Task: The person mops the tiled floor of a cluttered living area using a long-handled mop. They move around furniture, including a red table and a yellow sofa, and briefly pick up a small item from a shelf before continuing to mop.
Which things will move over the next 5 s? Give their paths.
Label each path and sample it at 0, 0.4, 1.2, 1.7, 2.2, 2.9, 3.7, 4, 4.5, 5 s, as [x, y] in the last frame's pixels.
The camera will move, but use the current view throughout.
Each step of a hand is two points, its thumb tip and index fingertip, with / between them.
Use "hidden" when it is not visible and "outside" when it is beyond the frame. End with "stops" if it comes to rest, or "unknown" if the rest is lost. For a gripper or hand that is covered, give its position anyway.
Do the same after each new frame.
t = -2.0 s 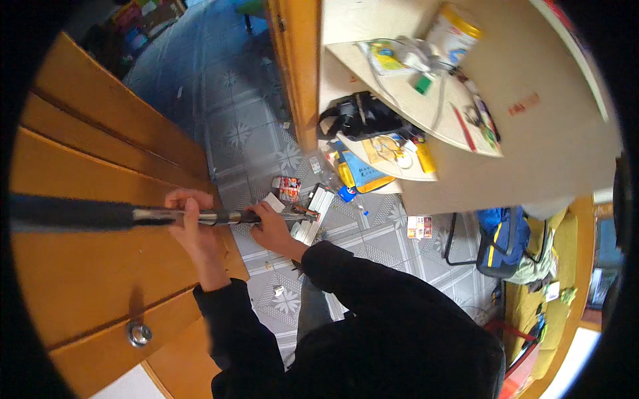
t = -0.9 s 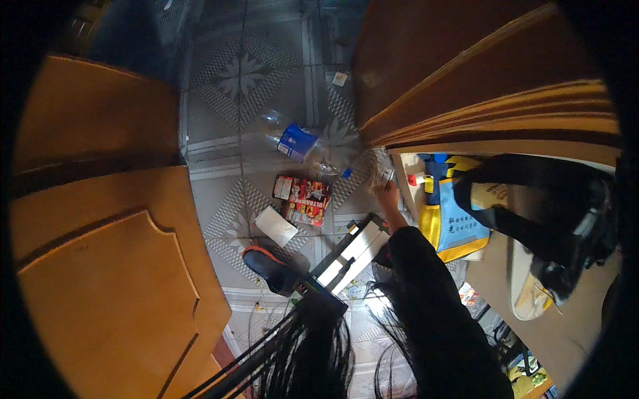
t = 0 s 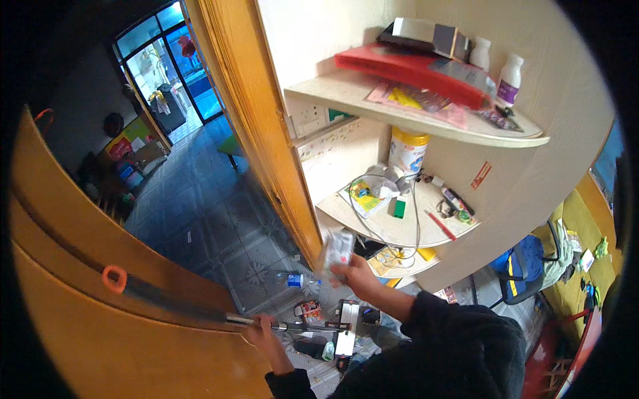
long-handled mop with orange tip: [245, 320] [276, 319] [299, 377] [333, 375] [349, 362] [502, 304] [585, 240] stops
small clear plastic packet: [336, 251] [304, 95] [359, 74] stops
flat red package: [414, 73] [414, 73] [412, 47] [166, 159] [257, 240] stops
red plastic case lid: hidden hidden [575, 131] [575, 131] [575, 131] [556, 107] [524, 64] [508, 56] [485, 43] [474, 32]
red tool case tray with bits: hidden hidden [575, 136] [575, 136] [575, 136] [566, 117] [546, 79] [542, 81] [539, 87] [522, 70]
dark open cardboard box: [427, 38] [427, 38] [427, 38] [427, 38] [435, 55] [570, 56] stops
left hand: [267, 316]/[266, 317] [292, 310]/[292, 313] [318, 350]/[316, 352] [344, 350]/[344, 354] [358, 339]/[357, 346] [456, 315]/[454, 305] [489, 106]/[485, 94] [472, 78]/[463, 64] [462, 79]/[469, 70] [437, 58]/[441, 48]
right hand: [333, 266]/[332, 257] [293, 102]/[289, 99] [478, 74]/[475, 60] [209, 158]/[184, 125] [458, 83]/[437, 42] [470, 78]/[461, 67] [474, 48]/[472, 41] [470, 56]/[468, 43] [476, 42]/[474, 30] [483, 34]/[481, 24]

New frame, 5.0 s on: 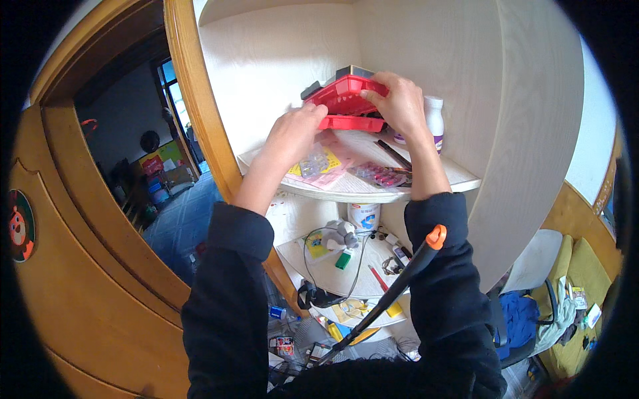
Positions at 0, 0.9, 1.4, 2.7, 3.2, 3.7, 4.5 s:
long-handled mop with orange tip: [384, 302] [384, 302] [384, 302] [384, 302] [384, 302] [384, 302] [282, 363]
red plastic case lid: [344, 97] [176, 205] [263, 290] stops
red tool case tray with bits: [351, 123] [344, 121] [355, 144] [362, 145] [350, 135] [360, 139] [315, 164]
dark open cardboard box: [349, 75] [349, 75] [349, 75] [349, 75] [341, 76] [205, 123] [196, 332]
left hand: [313, 130]/[316, 120] [167, 230]/[158, 216] [315, 171]/[307, 154] [301, 133]/[307, 121] [285, 106]/[279, 110] [189, 165]/[184, 172] [316, 358]/[313, 360]
right hand: [364, 93]/[371, 81] [366, 126]/[370, 117] [372, 161]/[376, 153] [375, 121]/[380, 116] [371, 164]/[383, 148] [360, 135]/[384, 133] [274, 237]/[285, 236]

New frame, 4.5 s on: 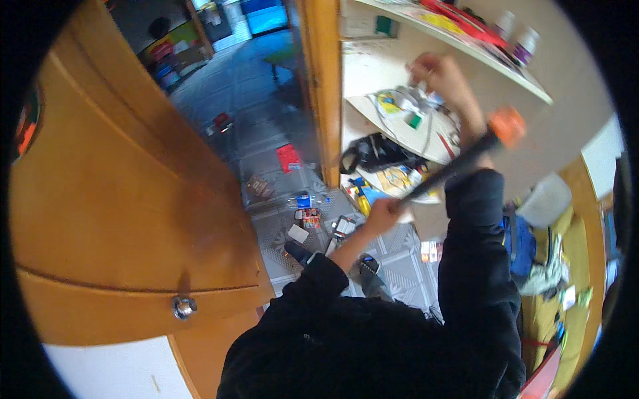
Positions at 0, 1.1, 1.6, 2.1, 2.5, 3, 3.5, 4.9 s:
long-handled mop with orange tip: [409, 198] [495, 260] [510, 228] [505, 225] [506, 229] [543, 215] [538, 204] [562, 195]
grey office chair with blue jacket: [521, 239] [531, 246] [535, 256] [495, 322] [500, 339] [520, 341] [571, 295] [571, 295]
left hand: [402, 210]/[395, 212] [507, 238]/[502, 246] [526, 228]/[523, 232] [529, 238]/[526, 241] [535, 245]/[529, 249] [567, 230]/[564, 235] [577, 216]/[575, 218] [583, 187]/[580, 187]
right hand: [408, 68]/[412, 73] [503, 258]/[512, 256] [513, 280]/[517, 279] [449, 360]/[456, 358] [454, 339]/[460, 342] [490, 343]/[496, 345] [547, 224]/[543, 221] [552, 194]/[550, 195]

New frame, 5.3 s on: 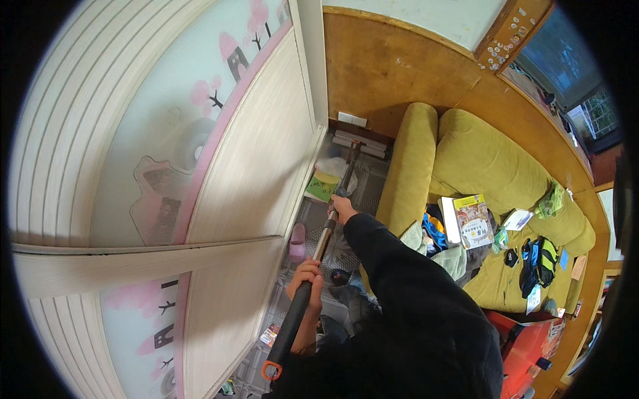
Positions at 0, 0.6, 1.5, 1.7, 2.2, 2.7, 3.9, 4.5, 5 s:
long-handled mop with orange tip: [321, 247] [287, 373] [333, 317] [333, 302] [255, 389] outside outside outside outside
white plastic bag: [336, 174] [306, 246] [277, 359] [277, 359] [277, 359] [277, 359] outside outside outside
pink slipper: [298, 242] [291, 261] [257, 366] [257, 366] [257, 366] [257, 366] outside outside outside
pink slipper: [311, 244] [311, 244] [311, 244] [311, 244] [311, 244] hidden outside outside outside
green booklet: [323, 186] [309, 261] [286, 384] stops
small blue cup: hidden hidden [266, 332] [266, 332] [266, 332] [266, 332] [266, 332] [266, 332] outside
left hand: [320, 276]/[316, 279] outside [328, 396]/[318, 391] [328, 378]/[323, 377] outside unknown
right hand: [332, 194]/[331, 199] [303, 333]/[300, 324] [336, 247]/[339, 252] [340, 243]/[344, 243] [276, 334]/[278, 339] outside outside outside outside

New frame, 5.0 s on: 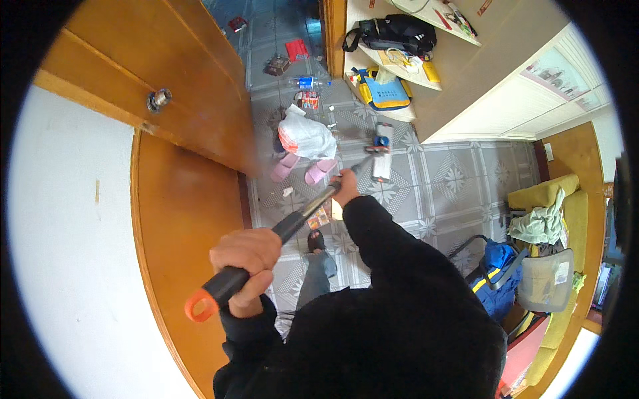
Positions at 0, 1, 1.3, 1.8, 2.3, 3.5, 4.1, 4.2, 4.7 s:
long-handled mop with orange tip: [310, 209] [278, 307] [269, 275] [199, 174] [162, 262] [149, 202] [219, 48] [240, 39] [217, 112]
red plastic case lid: [297, 49] [297, 49] [297, 49] [297, 49] [297, 49] [297, 49] [297, 49] outside hidden
dark open cardboard box: [277, 65] [277, 65] [277, 65] [277, 65] [277, 65] [277, 65] [277, 65] outside hidden
white plastic bag: [307, 135] [307, 135] [307, 135] [258, 125] [245, 105] [245, 105] [264, 33] [257, 17] [257, 39]
pink slipper: [285, 167] [285, 167] [285, 167] [285, 167] [285, 167] [182, 162] [233, 19] [246, 78] [246, 78]
pink slipper: [321, 171] [321, 171] [321, 171] hidden hidden hidden [243, 17] [238, 8] hidden
green booklet: [337, 209] [337, 209] [337, 209] [255, 144] [232, 128] [232, 128] [232, 128] [244, 2] hidden
red and white leaflet: [318, 216] [318, 216] [318, 216] [291, 165] [289, 136] [289, 136] hidden hidden hidden
small blue cup: [382, 143] [329, 85] stops
left hand: [273, 280]/[260, 277] [195, 350]/[201, 345] [186, 294]/[185, 294] [119, 212]/[119, 218] [76, 306]/[86, 309] [64, 233]/[63, 228] [200, 15]/[194, 22] [218, 18]/[214, 24] [156, 137]/[168, 142]
right hand: [325, 185]/[334, 173] [337, 272]/[330, 273] [316, 258]/[318, 257] [242, 144]/[242, 148] [230, 208]/[227, 212] [212, 181]/[214, 186] [242, 56]/[245, 59] [251, 45]/[255, 48] [238, 92]/[241, 95]

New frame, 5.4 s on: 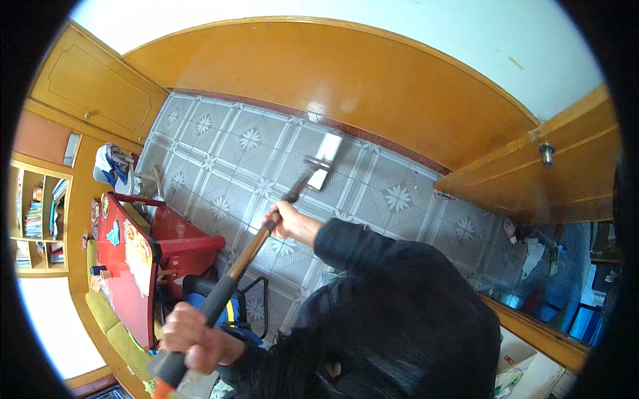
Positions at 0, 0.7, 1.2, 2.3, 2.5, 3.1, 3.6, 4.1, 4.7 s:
long-handled mop with orange tip: [252, 249] [260, 195] [345, 225] [435, 252] [456, 231] [554, 219] [523, 201] [499, 195] [454, 245]
wooden door with metal knob: [544, 175] [544, 175] [544, 175] [558, 180] [563, 230] [574, 280] [569, 264] stops
left hand: [194, 347]/[195, 346] [188, 227]/[186, 233] [303, 253]/[290, 258] [426, 251]/[423, 259] [444, 237]/[439, 240] [554, 213]/[549, 212] [558, 200]/[556, 202] [544, 178]/[541, 189] [496, 305]/[487, 297]
right hand: [270, 207]/[269, 210] [282, 176]/[285, 179] [369, 201]/[367, 206] [541, 180]/[549, 181] [545, 240]/[555, 236] [496, 280]/[511, 279] [508, 205]/[516, 201] [481, 205]/[481, 198] [446, 235]/[445, 228]

